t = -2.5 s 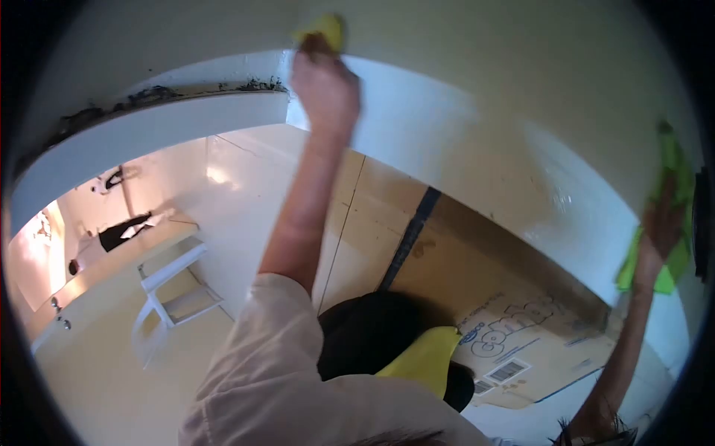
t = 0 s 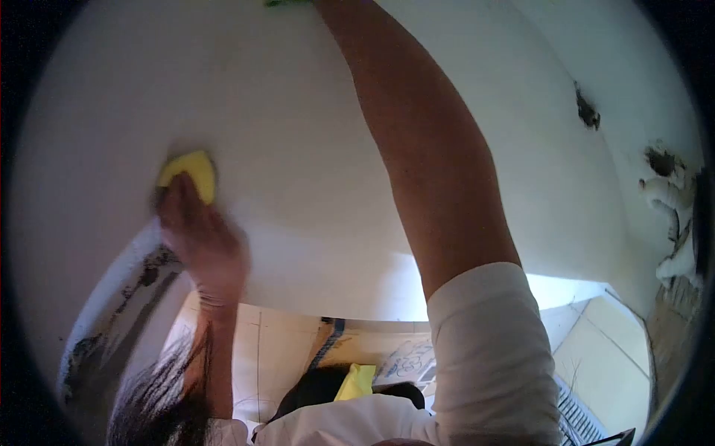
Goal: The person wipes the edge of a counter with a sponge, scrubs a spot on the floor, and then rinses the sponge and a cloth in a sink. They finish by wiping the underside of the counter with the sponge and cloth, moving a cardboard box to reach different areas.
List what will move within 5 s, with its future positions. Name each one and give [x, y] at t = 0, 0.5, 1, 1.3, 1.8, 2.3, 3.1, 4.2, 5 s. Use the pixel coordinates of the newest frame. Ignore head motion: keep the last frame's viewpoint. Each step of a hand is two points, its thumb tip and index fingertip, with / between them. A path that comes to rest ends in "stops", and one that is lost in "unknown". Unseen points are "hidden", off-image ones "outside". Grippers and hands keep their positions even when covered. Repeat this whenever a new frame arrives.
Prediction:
yellow sponge: hidden [197, 183] [205, 188] [343, 233] [483, 274] [193, 264] [574, 280] [573, 276] [581, 186]
green cleaning cloth: hidden [575, 188] [323, 235] [521, 267] [527, 278] [280, 217] [578, 285] [577, 281] [590, 200]

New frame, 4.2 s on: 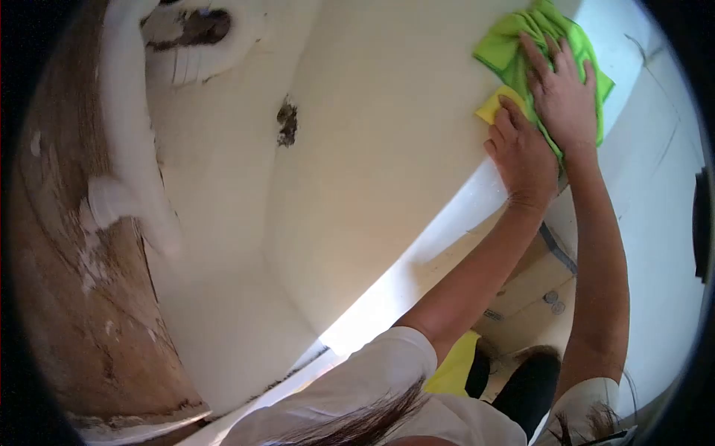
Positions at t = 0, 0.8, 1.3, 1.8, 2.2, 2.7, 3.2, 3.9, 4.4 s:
yellow sponge: [502, 107] [326, 157] [326, 153] [323, 150] [325, 149] [325, 148] [432, 193] [469, 205] [440, 242]
green cleaning cloth: [545, 69] [356, 91] [320, 70] outside [419, 99] [563, 82] [608, 75] [595, 79] [503, 191]
left hand: [528, 125]/[501, 98] [334, 157]/[317, 154] [340, 157]/[318, 147] [337, 154]/[317, 147] [337, 153]/[322, 148] [336, 151]/[324, 148] [450, 202]/[430, 184] [482, 218]/[470, 203] [452, 263]/[445, 249]
right hand: [538, 72]/[529, 37] [344, 121]/[330, 114] [308, 82]/[296, 77] outside [429, 110]/[422, 97] [545, 87]/[548, 76] [594, 51]/[597, 31] [616, 80]/[596, 51] [508, 201]/[489, 183]

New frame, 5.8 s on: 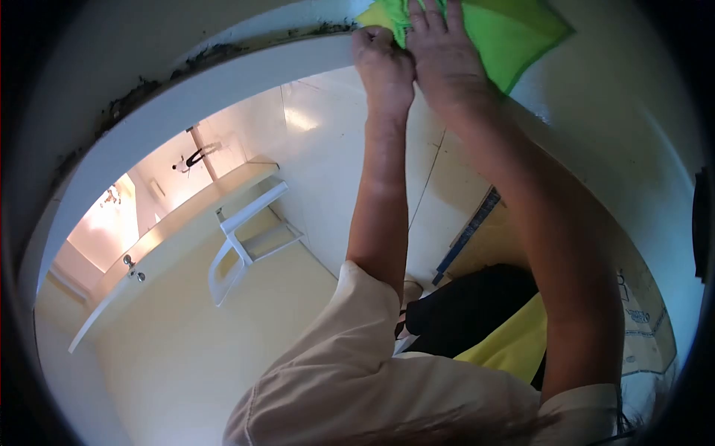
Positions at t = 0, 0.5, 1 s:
green cleaning cloth: [486, 28] [537, 88] hidden
left hand: [394, 45]/[397, 35] [394, 44]/[395, 31] [380, 64]/[376, 39]
right hand: [425, 51]/[416, 16] [518, 116]/[530, 74] unknown

